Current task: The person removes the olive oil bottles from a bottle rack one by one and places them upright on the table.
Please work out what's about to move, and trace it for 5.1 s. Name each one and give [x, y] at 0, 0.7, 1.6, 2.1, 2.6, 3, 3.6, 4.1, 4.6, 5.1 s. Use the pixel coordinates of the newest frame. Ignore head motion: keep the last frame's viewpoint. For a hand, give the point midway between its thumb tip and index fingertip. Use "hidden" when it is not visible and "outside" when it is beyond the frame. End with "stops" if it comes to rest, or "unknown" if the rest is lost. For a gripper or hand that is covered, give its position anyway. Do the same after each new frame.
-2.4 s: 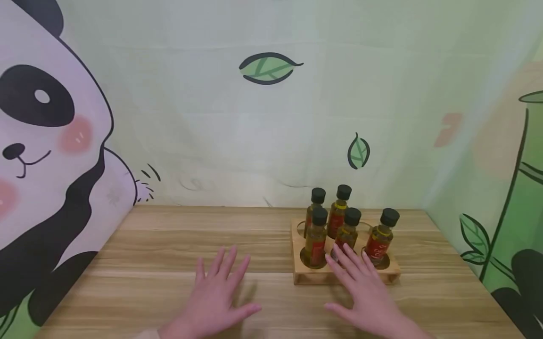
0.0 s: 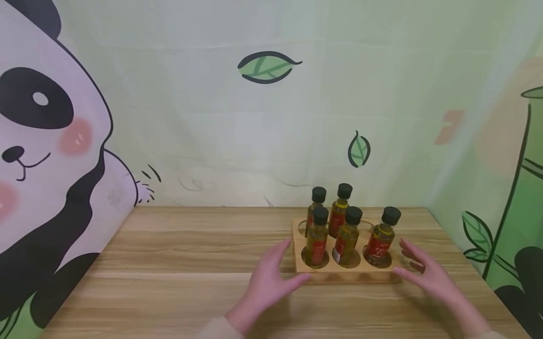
olive oil bottle with red label: [317, 239] [317, 239] [317, 239] [317, 239] [317, 239] [318, 240] [319, 238] [311, 233] [295, 239] [267, 240]
left hand: [295, 248] [302, 241] [312, 217] [315, 211] [316, 210] [317, 211] [317, 209] [305, 201] [290, 208] [264, 209]

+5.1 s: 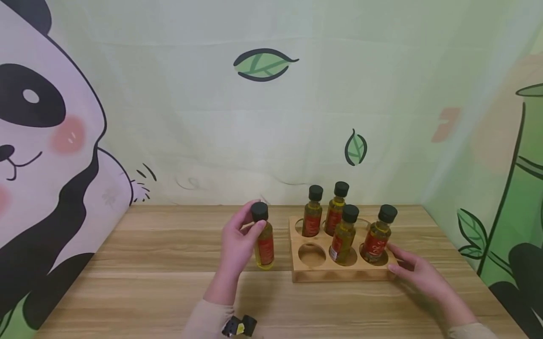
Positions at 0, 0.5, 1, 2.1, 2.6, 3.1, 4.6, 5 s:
olive oil bottle with red label: [264, 239] [238, 238] [223, 234] [210, 233] stops
left hand: [261, 208] [235, 207] [222, 204] [209, 204] [208, 204] [207, 206] [220, 227] [239, 231]

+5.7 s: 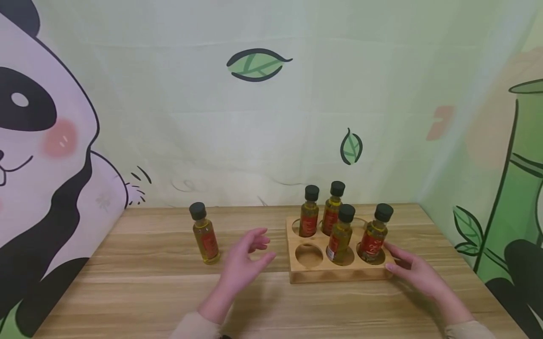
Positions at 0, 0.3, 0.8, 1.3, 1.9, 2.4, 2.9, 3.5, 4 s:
left hand: [268, 236] [280, 237] [299, 239] [311, 234] [329, 218] [336, 214] stops

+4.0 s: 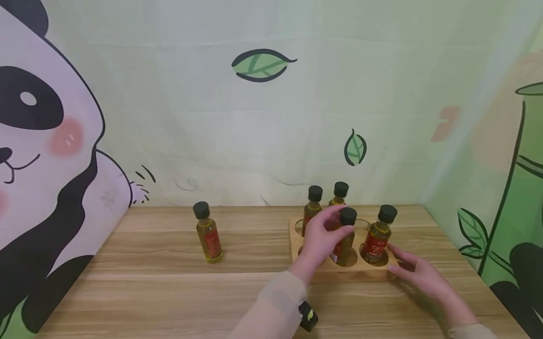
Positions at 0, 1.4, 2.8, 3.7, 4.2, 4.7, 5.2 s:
olive oil bottle with red label: [344, 240] [315, 231] [256, 244] [225, 251] [202, 250] [188, 248] [186, 243]
left hand: [341, 212] [312, 197] [256, 213] [224, 219] [201, 219] [186, 218] [183, 212]

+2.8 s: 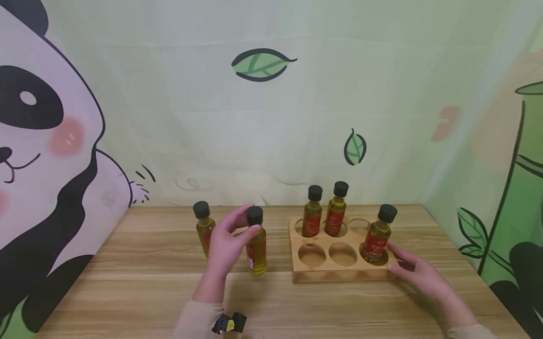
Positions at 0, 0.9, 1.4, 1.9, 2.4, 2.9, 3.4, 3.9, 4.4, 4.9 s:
olive oil bottle with red label: [256, 244] [225, 250] [202, 249] [188, 247] [186, 243] [187, 238] stops
left hand: [256, 212] [224, 219] [201, 218] [186, 217] [183, 212] [184, 208] [186, 208] [186, 208] [185, 208] [181, 210]

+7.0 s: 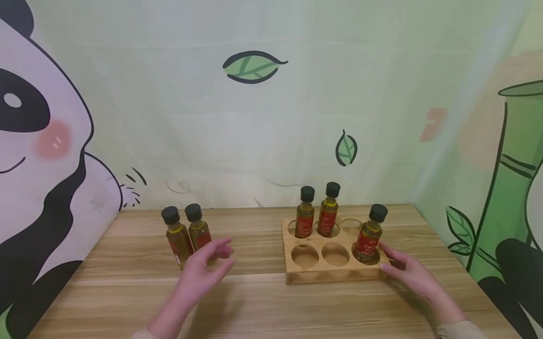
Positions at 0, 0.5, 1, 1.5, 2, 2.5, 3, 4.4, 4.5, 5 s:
left hand: [234, 245] [264, 247] [293, 245] [315, 244] [334, 239] [349, 226] [356, 213] [365, 215] stops

